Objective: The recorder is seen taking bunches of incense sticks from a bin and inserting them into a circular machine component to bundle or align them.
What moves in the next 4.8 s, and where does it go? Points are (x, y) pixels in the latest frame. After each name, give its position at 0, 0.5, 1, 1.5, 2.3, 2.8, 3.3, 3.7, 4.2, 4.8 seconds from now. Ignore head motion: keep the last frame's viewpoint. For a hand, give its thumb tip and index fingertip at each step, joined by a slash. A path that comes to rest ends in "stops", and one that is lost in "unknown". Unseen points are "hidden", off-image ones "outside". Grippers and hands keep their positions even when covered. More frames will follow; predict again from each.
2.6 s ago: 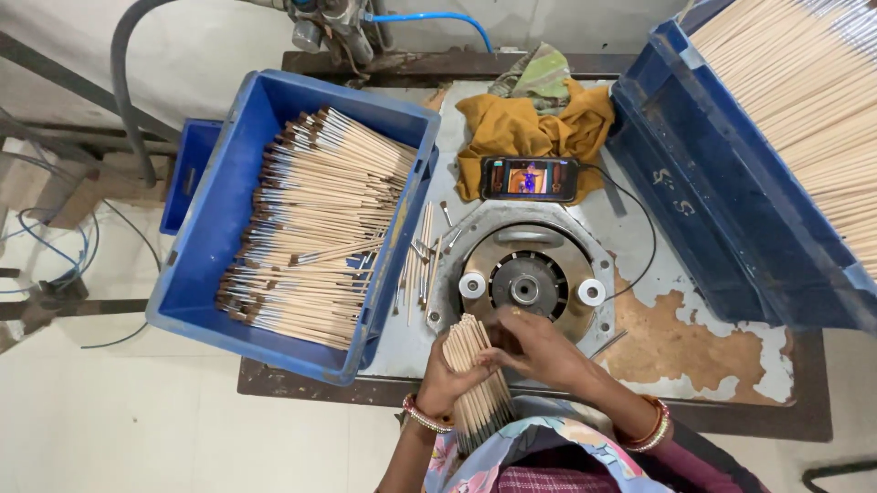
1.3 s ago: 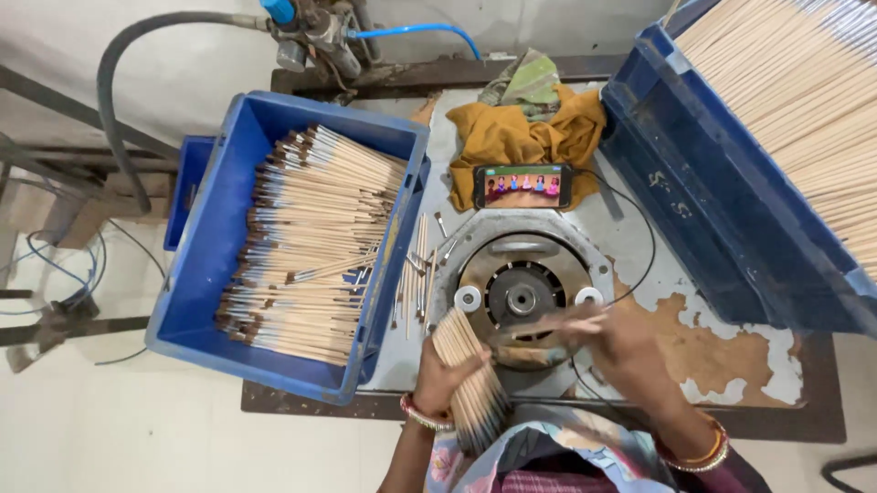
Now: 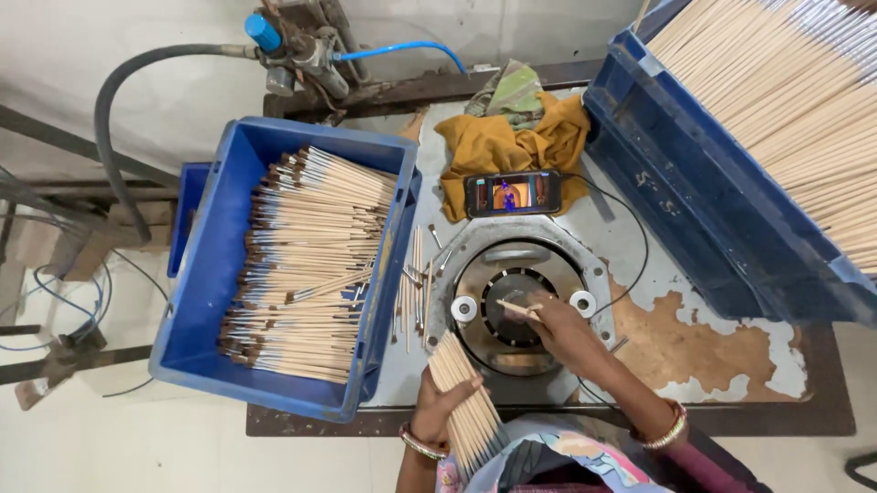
large bundle of wooden brush sticks: (466, 403) (468, 405) (474, 397) (452, 403) (455, 398) (474, 391) (461, 395) (466, 383) (462, 399) (466, 401)
small bunch of wooden brush sticks: (532, 314) (532, 313) (504, 365) (527, 313) (522, 307) (538, 342) (525, 312) (551, 325) (524, 314) (528, 314)
left hand: (474, 386)/(467, 368) (471, 372)/(467, 361) (489, 384)/(480, 343) (459, 386)/(450, 369) (459, 374)/(456, 366) (493, 371)/(482, 341) (470, 375)/(464, 364) (482, 368)/(471, 343) (467, 379)/(459, 364) (465, 373)/(462, 362)
right hand: (534, 324)/(522, 308) (550, 316)/(540, 297) (510, 366)/(505, 350) (538, 317)/(524, 294) (536, 310)/(523, 289) (538, 351)/(535, 335) (529, 320)/(517, 300) (556, 348)/(544, 331) (532, 321)/(520, 300) (541, 318)/(533, 296)

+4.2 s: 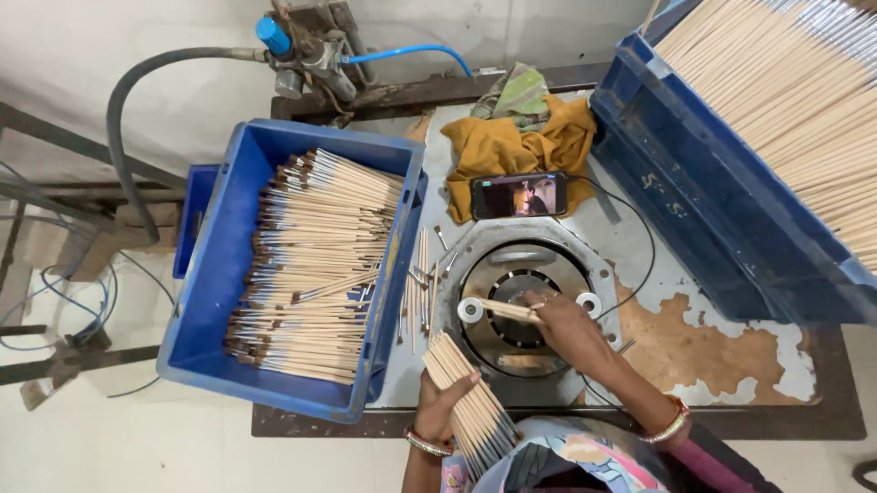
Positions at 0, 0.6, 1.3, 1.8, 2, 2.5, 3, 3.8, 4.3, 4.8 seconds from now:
large bundle of wooden brush sticks: (469, 401) (472, 403) (475, 393) (476, 396) (480, 398) (467, 403) (473, 395) (487, 400) (461, 394) (473, 397)
small bunch of wooden brush sticks: (530, 316) (535, 317) (554, 311) (531, 337) (533, 360) (531, 318) (545, 313) (527, 377) (534, 312) (536, 354)
left hand: (473, 381)/(465, 366) (472, 375)/(468, 364) (486, 374)/(478, 357) (489, 380)/(478, 353) (501, 383)/(492, 344) (477, 380)/(471, 369) (487, 375)/(477, 359) (507, 401)/(504, 360) (470, 378)/(463, 364) (497, 381)/(489, 354)
right hand: (538, 323)/(527, 303) (548, 320)/(539, 298) (560, 329)/(546, 306) (523, 345)/(513, 315) (533, 375)/(524, 349) (539, 319)/(527, 298) (548, 319)/(539, 299) (524, 395)/(522, 374) (538, 318)/(530, 294) (537, 364)/(537, 339)

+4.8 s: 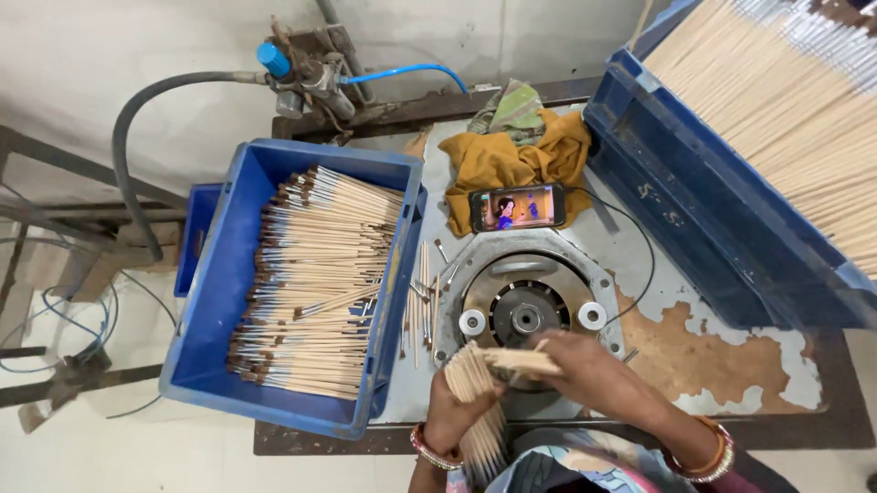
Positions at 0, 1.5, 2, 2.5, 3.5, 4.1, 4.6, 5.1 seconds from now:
large bundle of wooden brush sticks: (476, 408) (477, 409) (470, 414) (477, 407) (476, 390) (474, 404) (473, 411) (483, 404)
small bunch of wooden brush sticks: (537, 363) (523, 357) (539, 329) (529, 377) (561, 322) (520, 360) (543, 331) (532, 378)
left hand: (499, 391)/(490, 365) (495, 394)/(483, 369) (481, 395)/(472, 383) (501, 396)/(495, 362) (497, 377)/(486, 354) (495, 392)/(484, 364) (478, 389)/(475, 376) (502, 395)/(496, 365)
right hand: (538, 373)/(537, 349) (526, 359)/(514, 336) (547, 333)/(533, 307) (531, 387)/(517, 362) (556, 346)/(544, 321) (514, 369)/(514, 345) (544, 332)/(534, 308) (539, 386)/(523, 360)

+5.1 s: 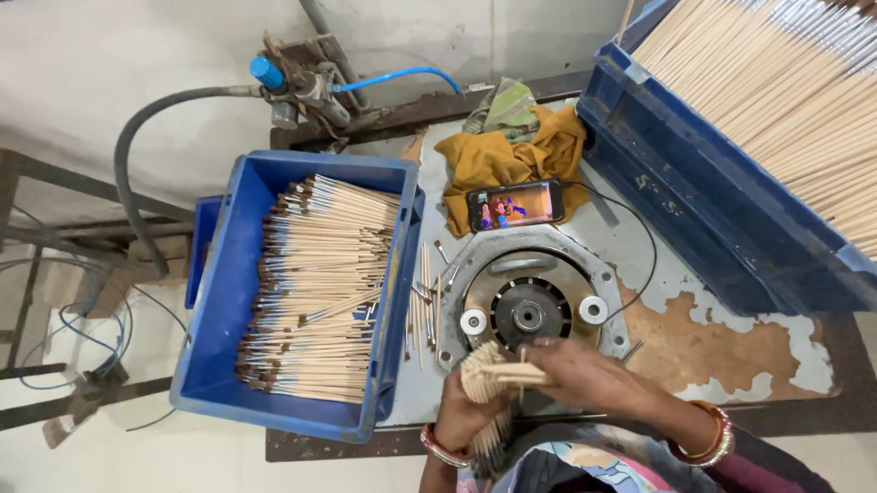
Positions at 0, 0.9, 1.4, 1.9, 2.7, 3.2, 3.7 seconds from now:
small bunch of wooden brush sticks: (532, 374) (533, 366) (539, 323) (549, 325) (554, 327) (545, 330) (544, 332)
left hand: (504, 391)/(497, 362) (500, 388)/(492, 361) (482, 391)/(476, 380) (495, 379)/(488, 365) (497, 381)/(485, 365) (495, 389)/(479, 369) (507, 388)/(494, 366)
right hand: (539, 381)/(523, 356) (536, 376)/(534, 353) (540, 333)/(527, 306) (552, 330)/(537, 303) (550, 337)/(536, 312) (542, 332)/(536, 307) (516, 341)/(523, 334)

